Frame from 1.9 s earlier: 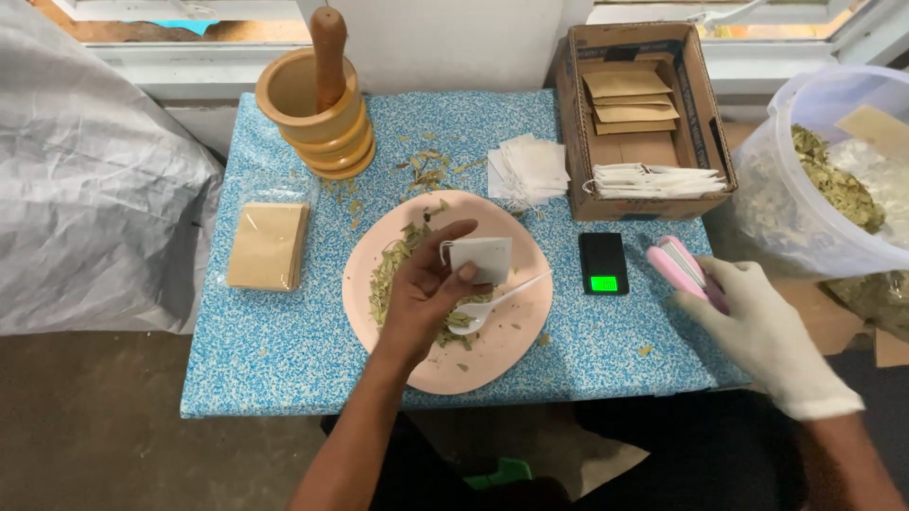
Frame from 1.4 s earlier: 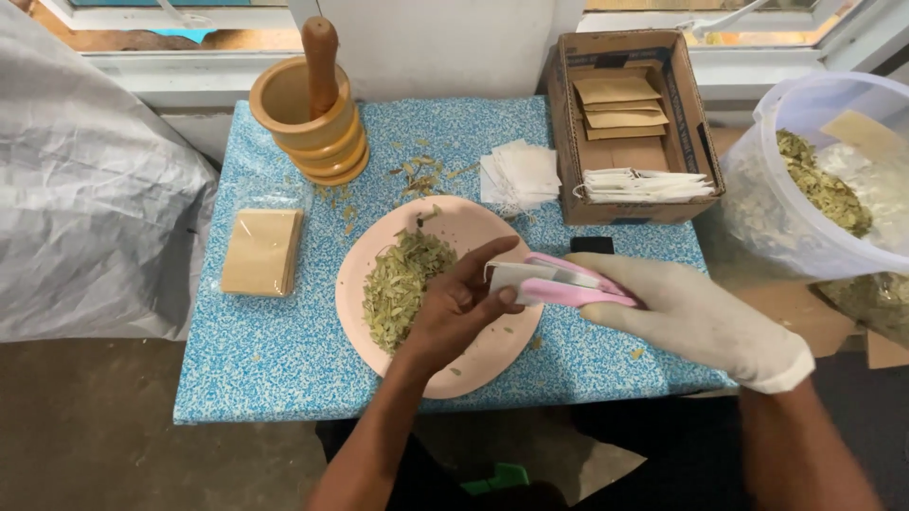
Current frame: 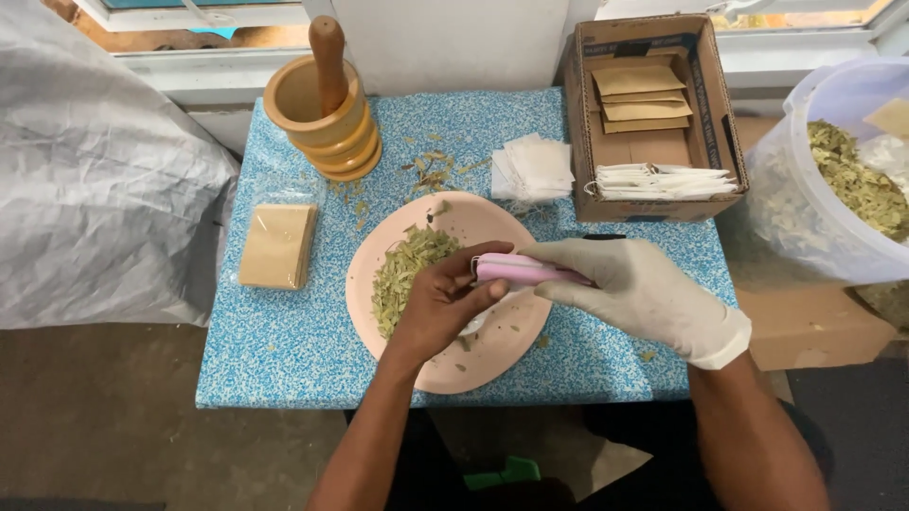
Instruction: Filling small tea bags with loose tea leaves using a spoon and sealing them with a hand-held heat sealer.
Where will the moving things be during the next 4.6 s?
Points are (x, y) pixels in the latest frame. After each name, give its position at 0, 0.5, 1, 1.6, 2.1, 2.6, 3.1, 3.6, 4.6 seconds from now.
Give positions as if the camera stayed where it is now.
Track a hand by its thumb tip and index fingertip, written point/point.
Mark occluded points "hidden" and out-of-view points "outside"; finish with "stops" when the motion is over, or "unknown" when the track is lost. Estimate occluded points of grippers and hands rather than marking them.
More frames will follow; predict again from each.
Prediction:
white filled tea bag: (514, 290) (517, 276) (514, 275) (520, 248) (523, 247) stops
pink hand-held heat sealer: (540, 273) (544, 258) (541, 261) (562, 242) stops
left hand: (505, 287)/(505, 248) (516, 276)/(511, 236) (510, 272)/(508, 233) (320, 270)/(312, 246) (313, 258)/(325, 247) (299, 256)/(316, 252) (304, 254)/(319, 254) (307, 254)/(320, 253) (312, 251)/(323, 250)
right hand: (534, 287)/(519, 249) (545, 281)/(535, 236) (534, 277)/(528, 241) (559, 260)/(559, 228) (557, 259)/(558, 227) (554, 253)/(553, 229) (554, 258)/(555, 228) stops

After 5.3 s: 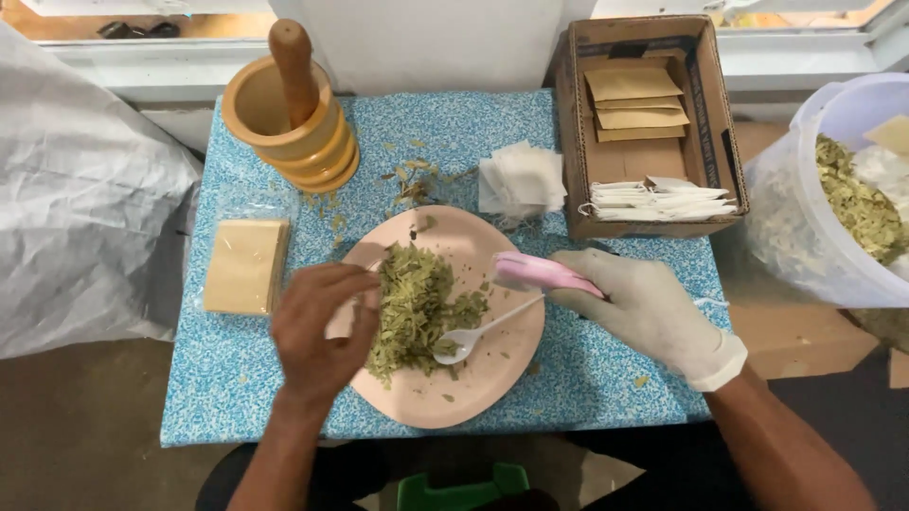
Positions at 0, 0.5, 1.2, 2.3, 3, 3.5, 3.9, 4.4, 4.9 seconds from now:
white filled tea bag: (513, 282) (506, 303) (510, 322) (482, 295) (480, 295) (478, 294) (473, 300) stops
pink hand-held heat sealer: (558, 277) (557, 308) (562, 321) (526, 288) (519, 285) (512, 286) (506, 296) (505, 293) (509, 302)
left hand: (366, 290)/(377, 283) (472, 304)/(475, 264) (490, 308)/(495, 295) (460, 283)/(459, 271) (460, 282)/(460, 268) (460, 286)/(459, 275) stops
right hand: (547, 294)/(546, 267) (543, 326)/(534, 280) (545, 332)/(541, 286) (521, 301)/(519, 260) (512, 287)/(512, 264) (509, 292)/(506, 291) (501, 305)/(505, 265) (501, 304)/(506, 263) (505, 319)/(509, 268)

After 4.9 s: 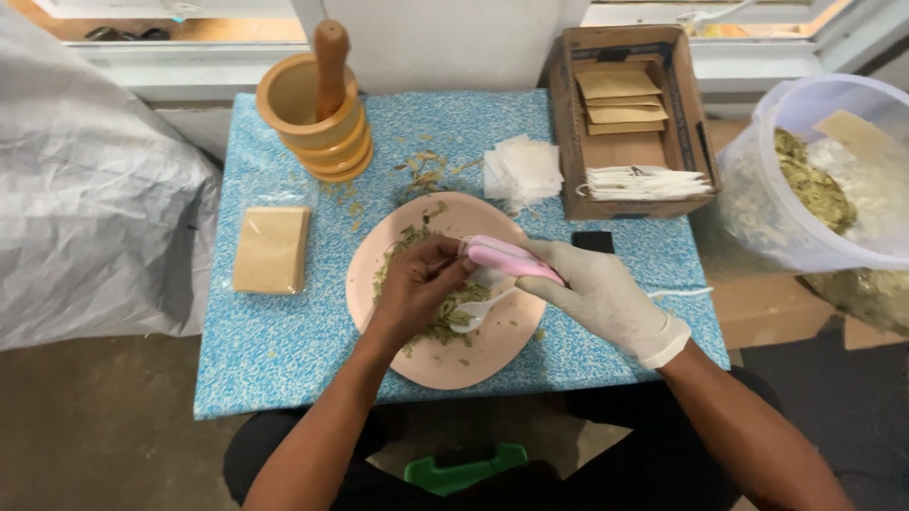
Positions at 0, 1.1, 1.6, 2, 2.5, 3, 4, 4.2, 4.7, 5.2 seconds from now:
white filled tea bag: (490, 274) (469, 256) (484, 268) (468, 287) (478, 277) (477, 271) (647, 162) (648, 172) hidden hidden
pink hand-held heat sealer: (524, 264) (655, 262) (663, 270) stops
left hand: (474, 259)/(474, 253) (453, 257)/(454, 256) (466, 270)/(466, 274) (474, 292)/(479, 279) (467, 281)/(467, 268) (463, 273)/(462, 265) (411, 242)/(423, 238) (407, 242)/(419, 236) (389, 234)/(401, 231) (379, 234)/(392, 230)
right hand: (518, 283)/(518, 241) (640, 274)/(672, 262) (620, 275)/(607, 255) (468, 297)/(458, 277) (484, 280)/(479, 262) (482, 271)/(477, 260) (648, 153)/(657, 162) (647, 161)/(635, 170) (633, 150)/(666, 182) (635, 150)/(654, 159)

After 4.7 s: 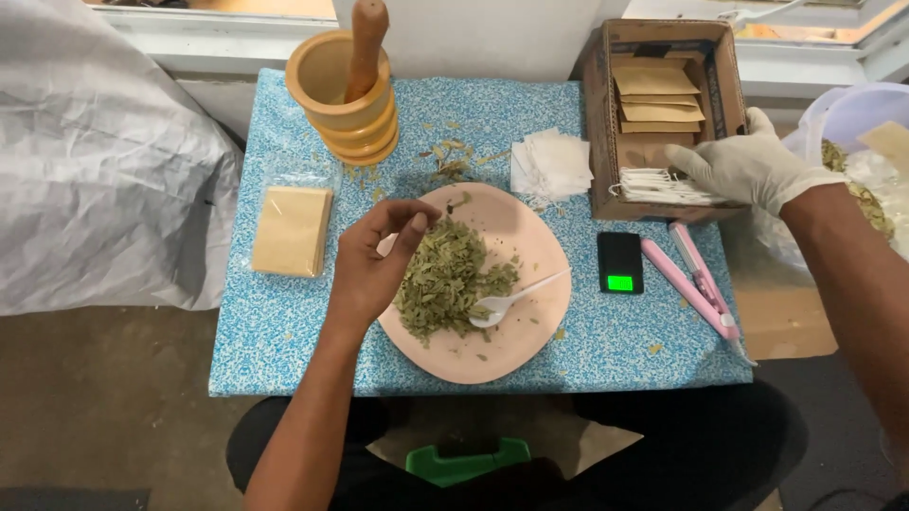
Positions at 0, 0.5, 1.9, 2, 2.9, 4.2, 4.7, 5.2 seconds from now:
left hand: (425, 219)/(435, 216) (415, 219)/(426, 215) (346, 202)/(339, 200) (346, 202)/(340, 199) (384, 228)/(382, 224) (394, 253)/(394, 239) (373, 250)/(385, 239) (375, 259)/(386, 253)
right hand: (670, 148)/(700, 183) (674, 148)/(689, 159) (404, 231)/(402, 208) (405, 226)/(400, 205) (438, 146)/(444, 146) (431, 187)/(440, 184) (465, 165)/(456, 153) (529, 297)/(535, 286)

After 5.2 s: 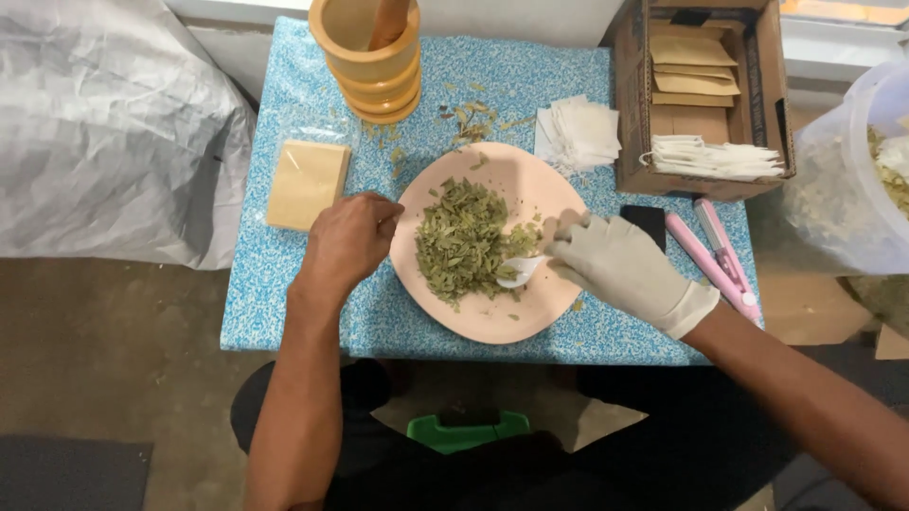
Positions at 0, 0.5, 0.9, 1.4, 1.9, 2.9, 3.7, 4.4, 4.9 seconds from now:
white plastic spoon: (534, 264) (527, 233) (480, 250) (533, 261) (485, 212) (516, 271) (527, 248) (526, 236) (489, 234)
left hand: (394, 220)/(404, 215) (383, 232)/(390, 228) (382, 239)/(390, 226) (381, 240)/(388, 223) (373, 242)/(391, 218) (379, 241)/(391, 220) (378, 241)/(389, 220) (384, 239)/(390, 223) (386, 240)/(392, 220)
right hand: (550, 266)/(557, 256) (555, 237)/(566, 233) (507, 229)/(503, 240) (572, 243)/(578, 258) (521, 210)/(530, 228) (547, 255)/(539, 260) (561, 237)/(553, 243) (545, 227)/(540, 231) (517, 218)/(519, 221)

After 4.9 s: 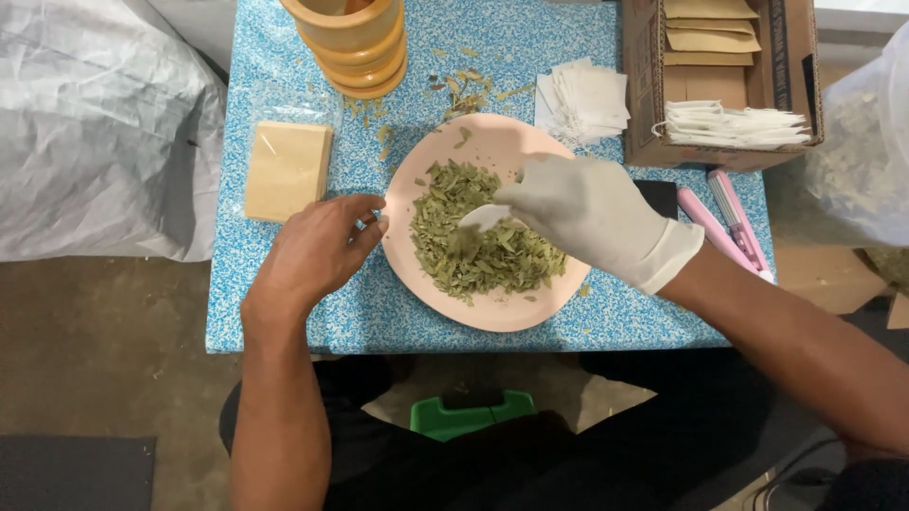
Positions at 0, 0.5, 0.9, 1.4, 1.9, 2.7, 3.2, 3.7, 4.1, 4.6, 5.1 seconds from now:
white plastic spoon: (490, 216) (497, 236) (537, 249) (475, 150) (478, 191) (524, 170) (546, 210) (549, 199) (544, 197) (544, 197) hidden
right hand: (520, 197)/(522, 200) (518, 217)/(514, 227) (576, 226)/(564, 234) (522, 134)/(508, 139) (512, 178)/(492, 181) (560, 172)/(531, 161) (588, 209)/(560, 197) (572, 212)/(566, 197) (517, 259)/(539, 242) (514, 245)/(529, 243) (523, 189)/(545, 203)

